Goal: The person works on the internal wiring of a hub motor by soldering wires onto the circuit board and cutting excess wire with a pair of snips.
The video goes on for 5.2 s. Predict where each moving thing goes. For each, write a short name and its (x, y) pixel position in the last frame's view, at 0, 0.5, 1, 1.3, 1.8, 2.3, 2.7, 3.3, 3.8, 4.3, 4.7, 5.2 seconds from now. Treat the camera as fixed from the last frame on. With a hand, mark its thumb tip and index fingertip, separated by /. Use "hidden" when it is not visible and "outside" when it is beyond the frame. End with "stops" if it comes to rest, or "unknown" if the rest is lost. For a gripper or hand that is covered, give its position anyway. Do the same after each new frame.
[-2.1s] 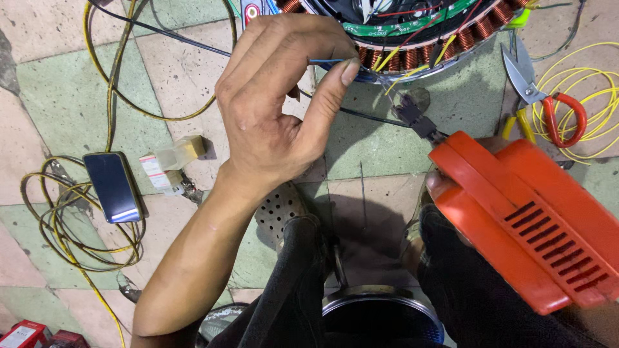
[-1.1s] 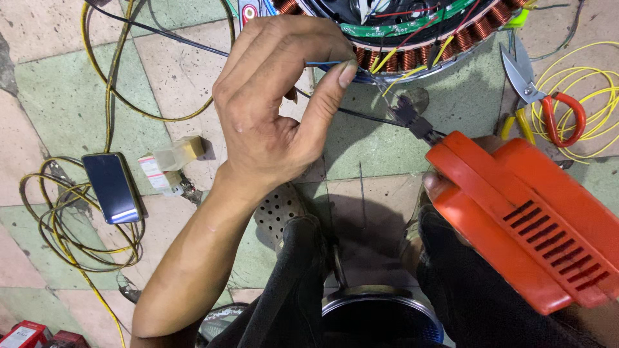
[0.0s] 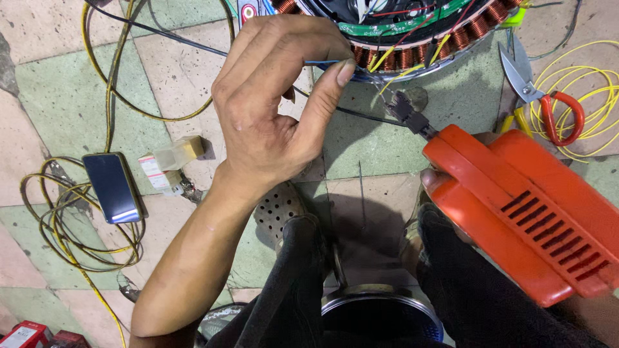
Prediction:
orange soldering gun: (516, 211) (510, 221) (503, 221) (501, 220) (497, 221) (512, 261) (414, 192) outside stops
scissors with red and yellow handles: (536, 99) (536, 99) (536, 99) (536, 99) (536, 99) (536, 99) (536, 99) (539, 93) (611, 166) (532, 209) (527, 195) (526, 194)
coil of thin yellow sleeving: (578, 100) (578, 100) (578, 100) (578, 100) (578, 100) (578, 100) (578, 100) (578, 100) (578, 100) (606, 102) stops
thin blue wire: (327, 63) (327, 61) (328, 63) (328, 64) (327, 69) (413, 15) stops
left hand: (351, 64)/(343, 54) (351, 62)/(343, 51) (350, 67)/(342, 56) (350, 68)/(342, 58) (353, 69)/(342, 58) (328, 96)/(315, 65) (328, 128)/(324, 116) (453, 195)/(462, 179) (506, 140)/(522, 119) (528, 136)/(532, 126) (510, 141)/(521, 125) (507, 141)/(522, 126)
right hand: (473, 192)/(455, 222) (484, 195)/(464, 216) (490, 190)/(467, 206) (489, 189)/(473, 203) (489, 191)/(481, 197) (412, 193)/(416, 169) (393, 155)/(380, 134) (514, 140)/(583, 87) (579, 201)/(582, 163) (529, 215)/(509, 215) (523, 192)/(506, 199) (520, 192)/(504, 198)

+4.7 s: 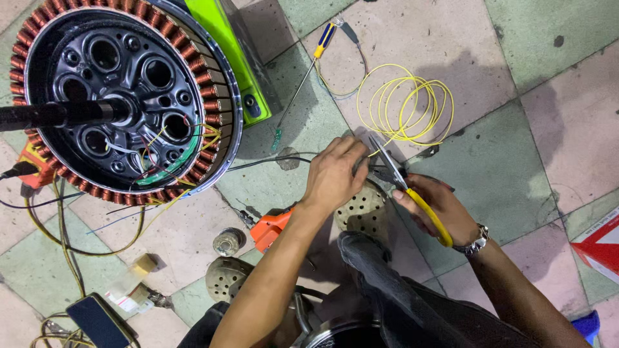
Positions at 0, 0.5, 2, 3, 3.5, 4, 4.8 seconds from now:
scissors with red and yellow handles: (408, 191) (406, 191) (401, 184) (324, 233) (320, 233) (315, 235) (314, 238)
coil of thin yellow sleeving: (406, 108) (404, 110) (402, 96) stops
short piece of yellow sleeving: hidden hidden hidden (141, 206) (140, 200) (139, 201) (168, 193)
thin blue wire: (111, 223) (111, 223) (111, 223) (111, 223) (111, 223) (105, 215) (135, 206)
left hand: (363, 163)/(362, 150) (360, 165)/(361, 151) (345, 228)/(345, 209) (128, 216)/(123, 210) (128, 212)/(121, 206) (134, 211)/(118, 208) (172, 198)/(133, 186)
right hand: (396, 193)/(401, 200) (393, 195)/(399, 200) (391, 192)/(397, 199) (315, 245)/(311, 213) (312, 245)/(307, 215) (309, 247)/(302, 217) (307, 249)/(302, 219)

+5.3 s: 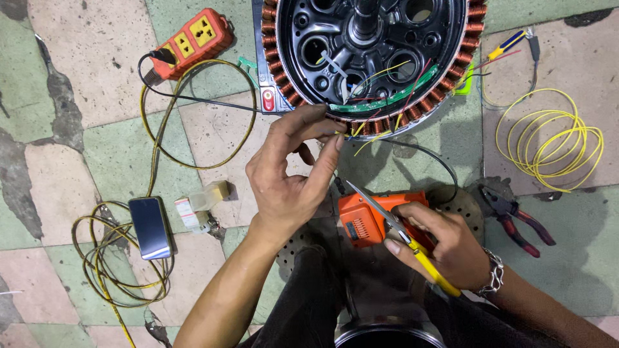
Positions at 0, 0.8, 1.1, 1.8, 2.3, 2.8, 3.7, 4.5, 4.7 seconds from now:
scissors with red and yellow handles: (406, 239) (405, 233) (410, 230) (406, 210) (409, 210) (445, 206) (496, 147) stops
pliers with red and black handles: (511, 216) (511, 216) (511, 216) (511, 216) (511, 216) (505, 217) (500, 219) (316, 205) (323, 192)
short piece of yellow sleeving: (340, 134) (343, 135) (337, 133) (321, 127) (328, 126) (230, 126) hidden hidden hidden
thin blue wire: hidden hidden (325, 127) (338, 135) (341, 136) hidden hidden hidden hidden
left hand: (337, 138)/(315, 108) (341, 139)/(323, 120) (339, 138)/(321, 116) (327, 133)/(303, 109) (334, 133)/(315, 109) (260, 137)/(225, 118) (308, 163)/(305, 154) (340, 143)/(338, 131) (342, 139)/(340, 126)
right hand: (390, 246)/(396, 216) (390, 242)/(396, 211) (392, 239)/(397, 210) (401, 227)/(410, 241) (404, 227)/(395, 232) (443, 223)/(447, 191) (499, 245)/(524, 229) (299, 231)/(291, 233) (293, 201)/(290, 206)

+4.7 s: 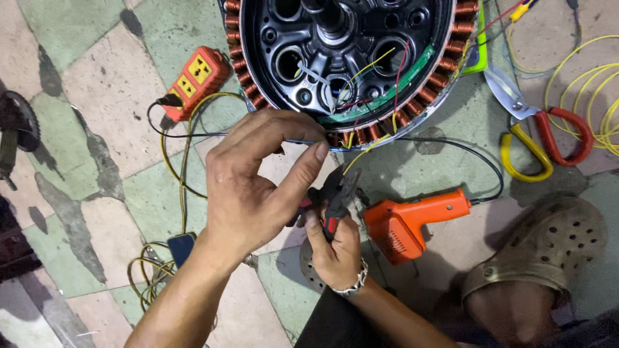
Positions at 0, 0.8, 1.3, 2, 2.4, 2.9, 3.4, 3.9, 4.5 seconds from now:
pliers with red and black handles: (331, 203) (309, 184) (310, 180) (312, 182) (302, 176) (298, 177) (298, 180) (302, 186) (293, 236)
short piece of yellow sleeving: hidden (269, 161) (272, 162) (280, 160) (283, 156) (287, 152) (292, 148) (292, 145) hidden
thin blue wire: hidden (318, 136) (319, 133) (327, 134) (330, 133) (333, 133) (330, 136) (331, 131) (331, 149)
left hand: (319, 148)/(314, 134) (322, 147)/(315, 136) (325, 148)/(321, 134) (328, 146)/(323, 132) (329, 147)/(324, 133) (331, 150)/(325, 134) (328, 151)/(323, 137) (329, 148)/(324, 133) (331, 159)/(329, 134)
right hand: (307, 215)/(307, 220) (278, 188)/(274, 176) (276, 185)/(276, 171) (275, 190)/(274, 175) (259, 187)/(263, 169) (254, 193)/(259, 173) (251, 195)/(257, 173) (248, 202)/(255, 176) (294, 248)/(296, 226)

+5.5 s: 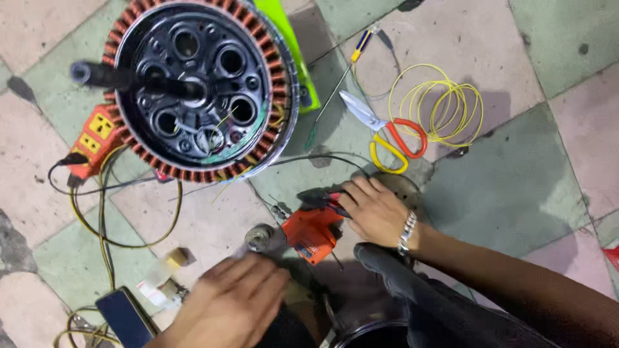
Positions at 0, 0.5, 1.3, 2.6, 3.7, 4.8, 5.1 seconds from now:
scissors with red and yellow handles: (382, 130) (382, 133) (478, 174) (404, 136) stops
pliers with red and black handles: (327, 201) (326, 173) stops
coil of thin yellow sleeving: (437, 108) (437, 108) (432, 112) (420, 103) stops
short piece of yellow sleeving: hidden hidden hidden (186, 203) (202, 188) (228, 178) (232, 175)
thin blue wire: (193, 191) (193, 191) (193, 191) hidden (175, 197) (201, 186) (211, 181)
left hand: (278, 289)/(279, 269) (376, 156)/(368, 146) (402, 142)/(397, 130) (174, 207)/(170, 196) (185, 190)/(187, 178) (232, 181)/(202, 167) (234, 180)/(207, 167)
right hand: (351, 223)/(342, 197) (395, 173)/(400, 140) (453, 189)/(458, 176) (256, 208)/(241, 188) (224, 189)/(221, 177) (273, 211)/(264, 201) (273, 210)/(266, 199)

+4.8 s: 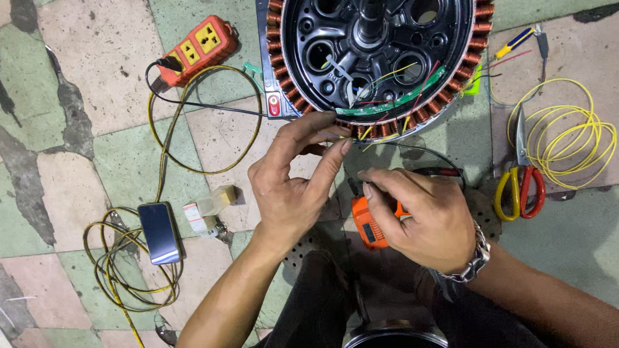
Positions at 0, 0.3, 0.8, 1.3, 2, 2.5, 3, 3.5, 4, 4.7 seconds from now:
thin blue wire: (358, 142) (359, 141) (319, 136) (321, 139) (327, 137) (322, 133) hidden hidden hidden hidden
left hand: (346, 144)/(326, 114) (346, 143)/(327, 117) (341, 143)/(323, 122) (342, 144)/(326, 122) (344, 139)/(333, 114) (347, 140)/(324, 118) (350, 142)/(332, 118) (351, 148)/(348, 133) (346, 151)/(348, 133) (337, 157)/(350, 141)

